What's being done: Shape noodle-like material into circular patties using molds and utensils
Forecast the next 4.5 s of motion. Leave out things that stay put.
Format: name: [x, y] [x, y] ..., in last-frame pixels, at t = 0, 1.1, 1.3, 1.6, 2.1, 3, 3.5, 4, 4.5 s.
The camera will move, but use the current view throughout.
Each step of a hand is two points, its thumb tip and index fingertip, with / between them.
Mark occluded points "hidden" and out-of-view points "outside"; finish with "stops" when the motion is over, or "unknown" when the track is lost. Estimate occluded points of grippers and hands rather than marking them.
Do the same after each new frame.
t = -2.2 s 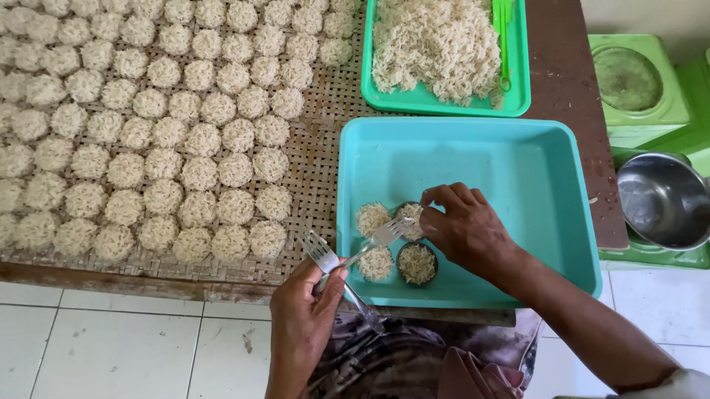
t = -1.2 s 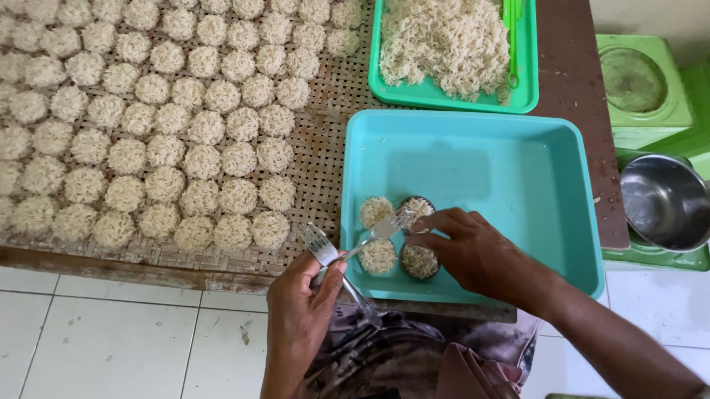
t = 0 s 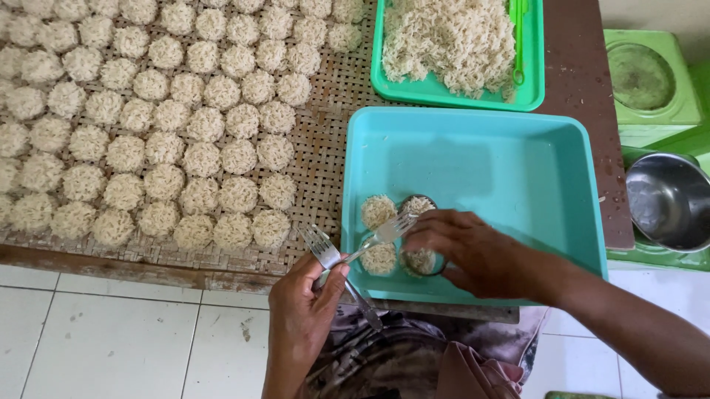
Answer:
dark ring mold: [423, 256] [460, 257] stops
right hand: [455, 267]/[411, 250] [460, 240]/[456, 228] [453, 240]/[462, 232] [471, 233]/[450, 220] [456, 244]/[451, 225] [451, 241]/[449, 238] [436, 253]/[434, 253] [436, 251]/[430, 244] [448, 200]/[425, 188]

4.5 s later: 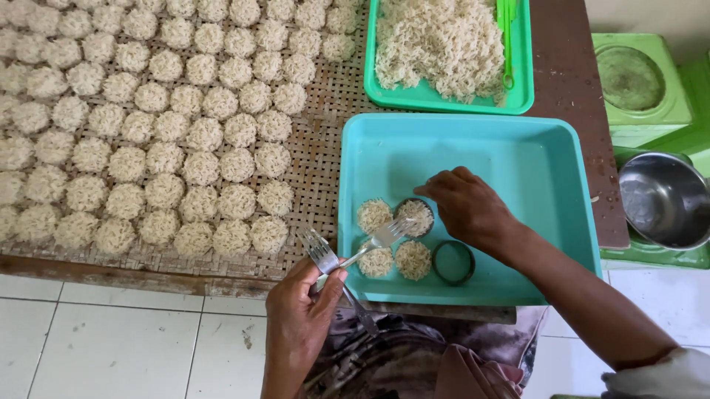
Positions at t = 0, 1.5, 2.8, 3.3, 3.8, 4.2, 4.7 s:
metal fork: [372, 244] [377, 237] [378, 237] [387, 231] [389, 152] [406, 67] [419, 63]
metal fork: [338, 280] [346, 273] [348, 270] [361, 266] [362, 190] [391, 114] [408, 102]
dark ring mold: [414, 218] [450, 219] [475, 219] stops
left hand: [343, 276]/[343, 264] [348, 266]/[349, 259] [350, 266]/[348, 256] [360, 253]/[355, 264] [361, 178]/[359, 183] [390, 96]/[385, 114] [410, 82]/[397, 101]
right hand: [442, 202]/[419, 191] [465, 211]/[455, 196] [633, 232]/[621, 224] [674, 235]/[678, 232] unknown

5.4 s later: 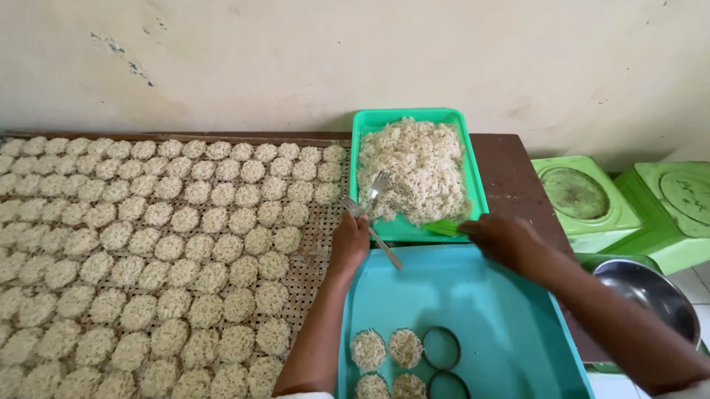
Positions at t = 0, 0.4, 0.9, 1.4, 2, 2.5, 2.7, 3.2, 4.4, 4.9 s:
metal fork: [372, 198] [372, 197] [375, 197] [374, 197] [373, 198] [374, 196] [375, 194] [378, 195] [364, 306] [367, 309]
metal fork: [369, 231] [369, 229] [371, 234] [369, 234] [369, 233] [366, 231] [368, 232] [368, 237] [352, 366] [354, 369]
green plastic spatula: [457, 228] [427, 198] [432, 168] [451, 180] [445, 215] stops
small clump of sticky rice: hidden hidden hidden hidden hidden hidden hidden [456, 160] [431, 361] [443, 350]
left hand: [365, 216]/[361, 222] [365, 216]/[360, 221] [367, 218]/[365, 226] [361, 217]/[361, 224] [363, 216]/[363, 224] [363, 217]/[362, 223] [363, 217]/[363, 222] [362, 221]/[362, 227] [348, 351]/[352, 335] [348, 353]/[354, 335]
right hand: [480, 239]/[471, 235] [439, 209]/[429, 197] [448, 185]/[440, 177] [473, 186]/[465, 189] [454, 163]/[453, 155] [441, 173]/[446, 152] [447, 177]/[453, 149] [454, 167]/[455, 154] [445, 353]/[429, 340] [444, 349]/[440, 345]

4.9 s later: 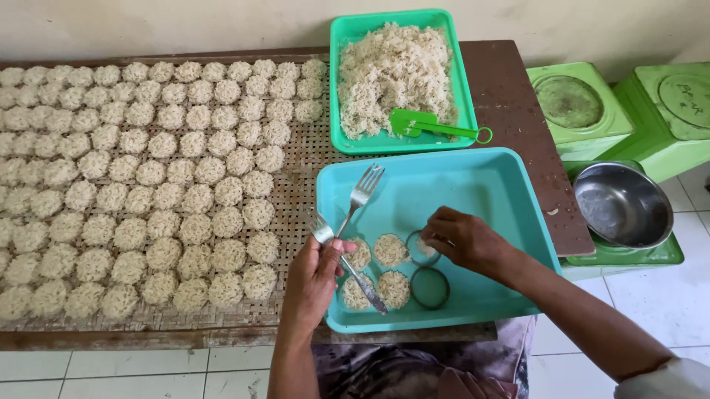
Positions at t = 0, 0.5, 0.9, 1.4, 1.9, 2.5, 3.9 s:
left hand: [337, 246]/[343, 232] [340, 246]/[346, 230] [338, 247]/[344, 233] [338, 248]/[345, 235] [339, 248]/[346, 233] [344, 237]/[350, 228] [347, 231]/[356, 239]
right hand: [429, 243]/[425, 240] [406, 263]/[413, 245] [408, 258]/[412, 247] [399, 255]/[400, 253] [437, 229]/[416, 219] [433, 190]/[428, 187] [431, 58]/[433, 65]

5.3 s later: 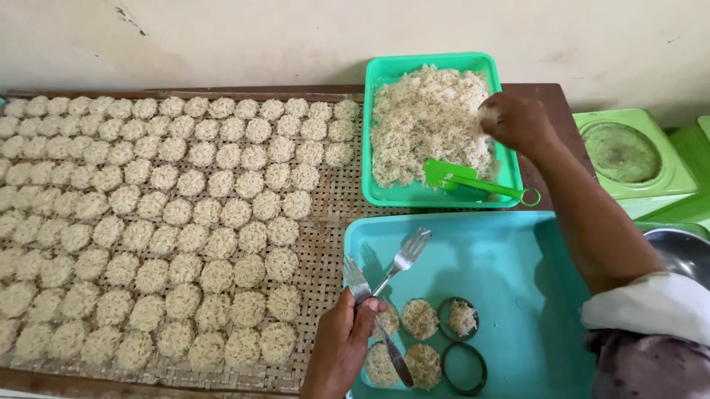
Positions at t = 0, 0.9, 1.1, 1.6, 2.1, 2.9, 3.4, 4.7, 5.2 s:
metal fork: [394, 270] [392, 298] [394, 303] [397, 307] [403, 307] [404, 306] [407, 306] [452, 306] [442, 335]
metal fork: [377, 321] [369, 350] [373, 358] [375, 359] [378, 361] [379, 359] [385, 355] [425, 344] [522, 309]
small clump of sticky rice: [488, 115] [472, 343] [462, 360] stops
left hand: [373, 302]/[384, 307] [368, 338]/[375, 323] [372, 344]/[380, 340] [376, 347]/[385, 351] [381, 349]/[383, 351] [381, 347]/[384, 352] [388, 351]/[386, 353] [432, 354]/[429, 352] [412, 362]/[417, 343]
right hand: [485, 125]/[489, 108] [486, 355]/[462, 329] [485, 373]/[449, 353] [508, 367]/[461, 334] [471, 368]/[452, 315] [458, 380]/[451, 375] [474, 354]/[472, 355] [454, 385]/[447, 360] [567, 350]/[574, 342]

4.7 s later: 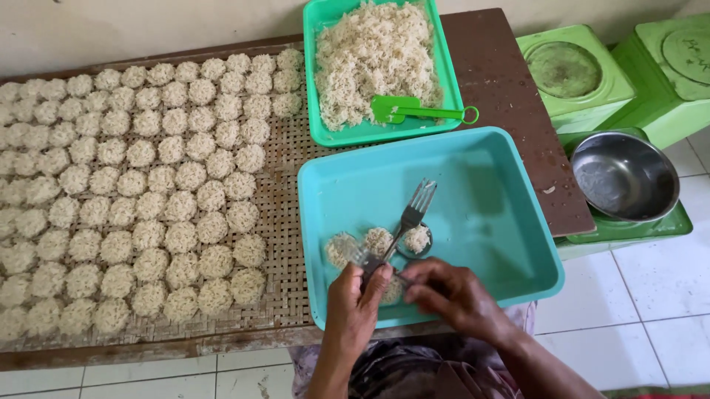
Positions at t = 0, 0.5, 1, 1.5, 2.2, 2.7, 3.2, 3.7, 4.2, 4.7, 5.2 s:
metal fork: [403, 229] [400, 259] [382, 255] [382, 253] [387, 252] [368, 259] [375, 253] [380, 249] [386, 250] [380, 249] [379, 260]
metal fork: [383, 267] [469, 225] [473, 238] [458, 240] [456, 239] [458, 236] [450, 238] [452, 235] [456, 241] [448, 235] [458, 240]
left hand: [388, 273]/[387, 274] [375, 287]/[379, 270] [354, 282]/[355, 269] [359, 281]/[360, 267] [363, 277]/[362, 264] [346, 284]/[346, 273] [353, 279]/[353, 266] [358, 276]/[358, 263] [363, 276]/[363, 263] [357, 275]/[358, 265] [353, 290]/[353, 278]
right hand: [411, 297]/[403, 278] [507, 252]/[513, 244] [508, 251]/[497, 244] [486, 254]/[478, 250] [482, 255]/[472, 250] [488, 252]/[480, 248] [479, 251]/[472, 247] [474, 256]/[468, 252] [476, 260]/[471, 256] [468, 255]/[464, 251] [487, 255]/[480, 251]

